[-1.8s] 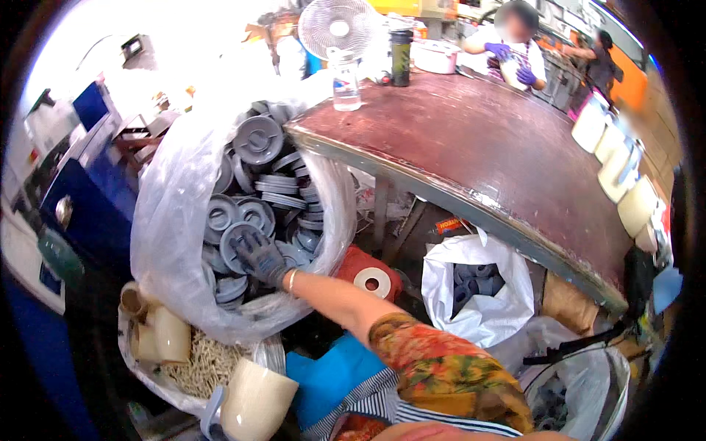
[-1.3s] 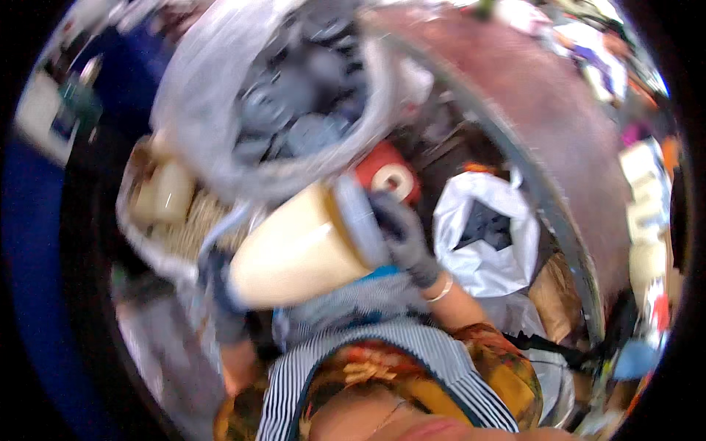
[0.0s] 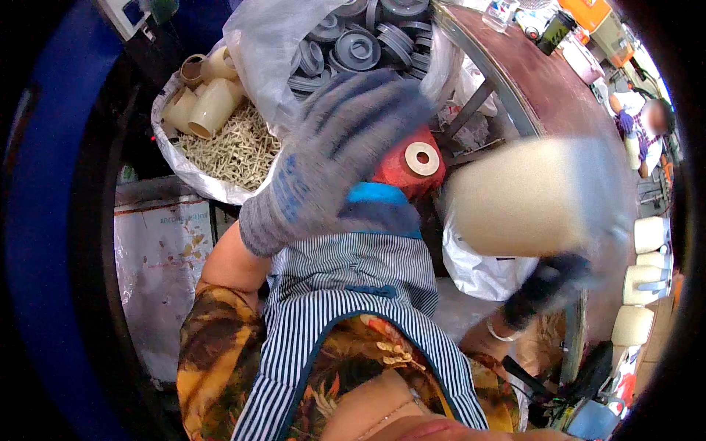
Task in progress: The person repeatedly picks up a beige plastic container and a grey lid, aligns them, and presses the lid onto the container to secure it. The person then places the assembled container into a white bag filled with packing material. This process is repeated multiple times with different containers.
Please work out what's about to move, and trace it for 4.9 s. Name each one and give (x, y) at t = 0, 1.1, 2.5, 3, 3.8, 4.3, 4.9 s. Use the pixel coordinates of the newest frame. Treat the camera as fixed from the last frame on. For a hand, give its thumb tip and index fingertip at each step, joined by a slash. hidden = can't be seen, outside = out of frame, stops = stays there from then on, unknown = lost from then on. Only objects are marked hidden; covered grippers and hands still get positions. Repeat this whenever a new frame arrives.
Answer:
beige jug with grey spout top: (518, 198) hidden (642, 163) stops
grey spout lid with handle: hidden (414, 328) (461, 286) (476, 189) (416, 138) stops
left hand: (414, 199)/(432, 115) (339, 167)/(340, 151) (361, 169)/(360, 141) (345, 178)/(340, 161) (340, 174)/(336, 165) (347, 176)/(345, 164) (342, 165)/(339, 155)
right hand: (546, 253)/(563, 244) (405, 337)/(421, 333) (467, 293)/(483, 289) (478, 223)/(503, 211) (409, 149)/(425, 148) stops

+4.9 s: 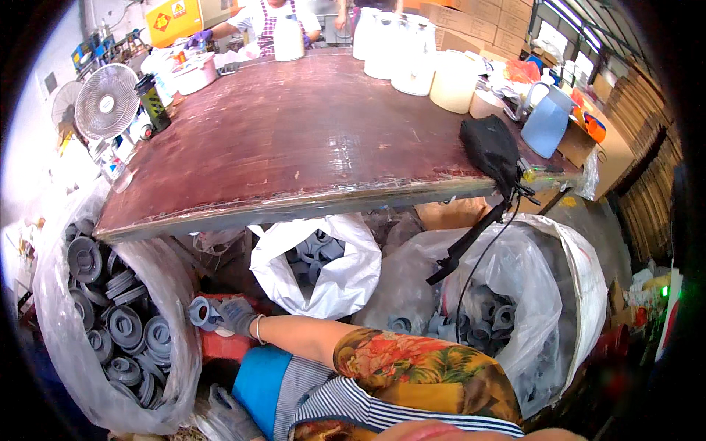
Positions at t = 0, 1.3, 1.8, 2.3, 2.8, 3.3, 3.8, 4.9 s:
grey spout lid with handle: (205, 313) (213, 287) (217, 275) (206, 309) (195, 342) (195, 342) (195, 342) (206, 309)
beige plastic jug body: hidden hidden outside outside outside outside outside (268, 425)
left hand: (220, 391)/(212, 388) outside outside outside outside outside outside/(241, 436) (231, 413)/(222, 397)
right hand: (216, 322)/(215, 303) (220, 295)/(223, 276) (227, 278)/(232, 265) (228, 298)/(220, 286) outside outside outside (218, 302)/(216, 285)

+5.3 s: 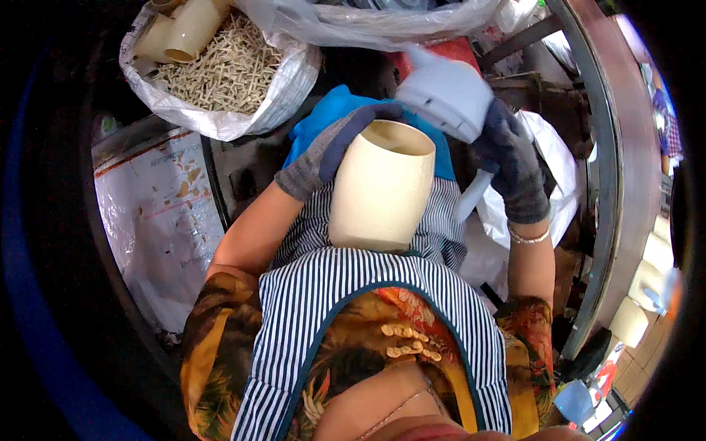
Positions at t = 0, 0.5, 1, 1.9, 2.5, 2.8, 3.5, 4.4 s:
grey spout lid with handle: (445, 97) (417, 113) (418, 116) (398, 120) (485, 54) (458, 56) (268, 53) (221, 145)
beige plastic jug body: (381, 187) (391, 191) (393, 187) (393, 187) (459, 92) (457, 93) (358, 44) (293, 101)
round wooden block with hole: (463, 85) (463, 85) (463, 85) (464, 80) (597, 112) (493, 23) (462, 66) (459, 71)
left hand: (379, 128)/(395, 108) (371, 101)/(399, 109) (373, 94)/(400, 105) (383, 137)/(377, 110) (481, 87)/(476, 20) (470, 87)/(463, 25) (258, 66)/(243, 42) (205, 149)/(206, 131)
right hand: (492, 114)/(479, 108) (460, 112)/(450, 116) (460, 118)/(450, 118) (444, 87)/(463, 68) (599, 123)/(617, 109) (473, 36)/(486, 11) (452, 86)/(455, 65) (433, 184)/(443, 155)

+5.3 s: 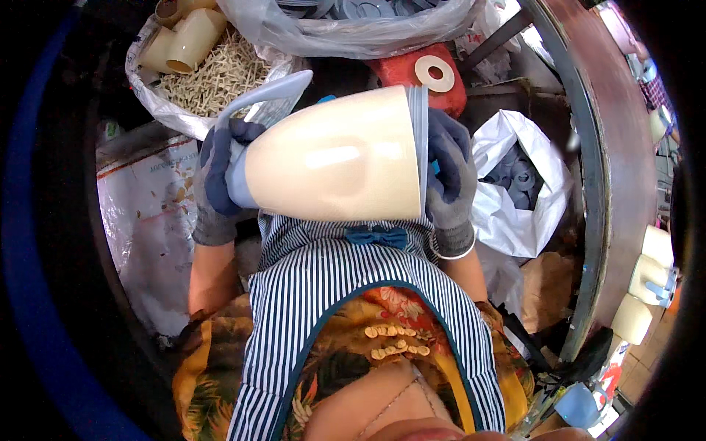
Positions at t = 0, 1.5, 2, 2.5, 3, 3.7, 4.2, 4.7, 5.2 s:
grey spout lid with handle: hidden hidden (411, 299) (470, 299) (452, 202) (411, 135) (338, 157) (313, 183) (275, 161)
beige plastic jug body: (631, 320) (631, 320) (631, 320) (631, 320) (631, 320) (640, 326) (664, 204) (359, 57) (168, 6)
left hand: (215, 132)/(245, 127) (379, 112)/(384, 92) (363, 107)/(363, 95) (369, 116)/(371, 95) (455, 183)/(459, 164) (396, 114)/(412, 115) (306, 140)/(331, 129) (301, 201)/(297, 159) (241, 159)/(266, 140)
right hand: (420, 170)/(424, 125) (566, 163)/(584, 154) (423, 328)/(423, 327) (486, 296)/(486, 284) (559, 207)/(574, 186) (641, 324)/(645, 327) (627, 254)/(642, 240) (460, 79)/(454, 41) (188, 26)/(181, 14)

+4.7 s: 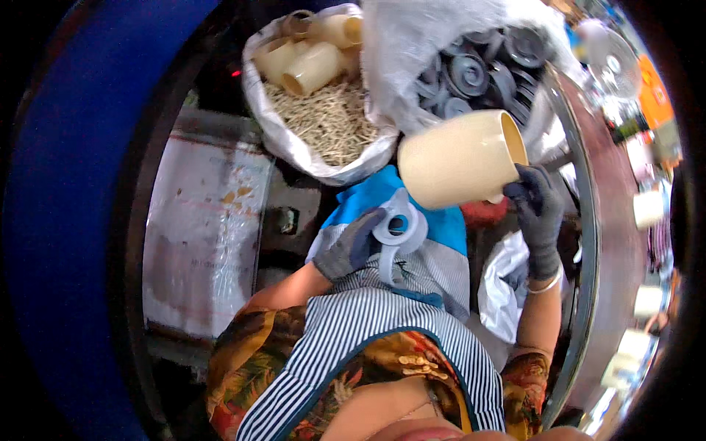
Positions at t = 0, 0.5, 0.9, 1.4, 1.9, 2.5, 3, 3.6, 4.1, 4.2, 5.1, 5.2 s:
grey spout lid with handle: (399, 228) (365, 204) (364, 202) (407, 176) (460, 193) (454, 183) (430, 160) (473, 179) (445, 187) (439, 190) (434, 192) (433, 184)
beige plastic jug body: (461, 159) (321, 36) (280, 53) stops
beige plastic jug body: hidden hidden hidden hidden (177, 145) (211, 143) (416, 246) (424, 244) (416, 209) (409, 218) (398, 230) (404, 228)
beige plastic sprue: hidden hidden hidden hidden hidden hidden (426, 251) (444, 241) (422, 198) (411, 200) hidden hidden
left hand: (389, 237)/(391, 208) (341, 191)/(361, 186) (340, 190)/(358, 186) (368, 193)/(368, 170) (198, 190)/(173, 207) (201, 148)/(191, 147) (363, 246)/(366, 227) (419, 238)/(445, 228) (432, 254)/(446, 222) (422, 253)/(436, 220) (376, 150)/(378, 138) (402, 189)/(416, 192)
right hand: (512, 189)/(515, 168) (341, 67)/(340, 54) (310, 108)/(307, 88) (430, 205)/(433, 186) (485, 215)/(482, 224) (479, 206)/(479, 193) (452, 207)/(438, 191) (461, 213)/(456, 201) (439, 216)/(434, 207) (432, 223)/(432, 211) (436, 224)/(435, 211) (441, 220)/(446, 203)

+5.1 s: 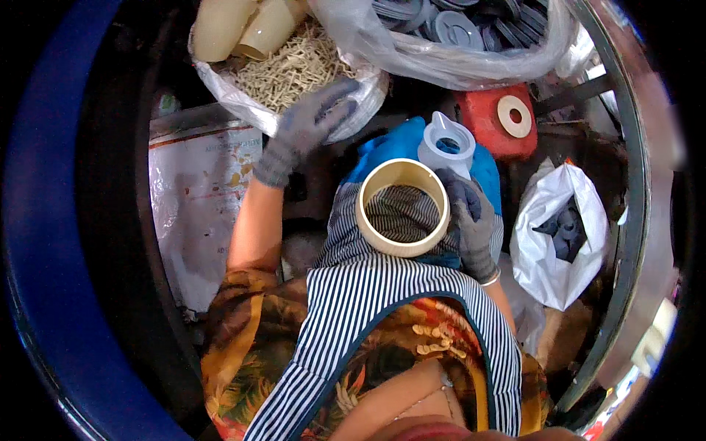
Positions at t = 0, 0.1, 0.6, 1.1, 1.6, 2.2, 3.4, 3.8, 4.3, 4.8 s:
round wooden block with hole: (514, 116) (514, 116) (514, 116) (514, 116) (514, 116) (514, 116) (647, 163) (584, 103) (537, 118) hidden
grey spout lid with handle: (447, 148) (443, 138) (471, 167) (475, 151) (470, 148) (465, 155) (534, 106) (532, 115) (400, 67) (280, 142)
beige plastic jug body: (403, 207) (406, 210) (419, 226) (424, 216) (425, 213) (421, 220) (508, 141) (509, 143) (469, 94) (358, 114)
left hand: (351, 109)/(355, 88) (391, 164)/(418, 155) (421, 164)/(433, 143) (431, 144)/(447, 156) (436, 165)/(450, 145) (472, 167)/(464, 144) (526, 143)/(529, 76) (506, 136)/(526, 81) (414, 70)/(409, 30) (283, 133)/(268, 117)
right hand: (452, 194)/(452, 174) (459, 189)/(465, 162) (517, 195)/(497, 185) (518, 174)/(505, 167) (509, 164)/(500, 161) (498, 172)/(499, 155) (638, 173)/(657, 160) (587, 115)/(592, 105) (520, 134)/(527, 113) (450, 41)/(457, 21)

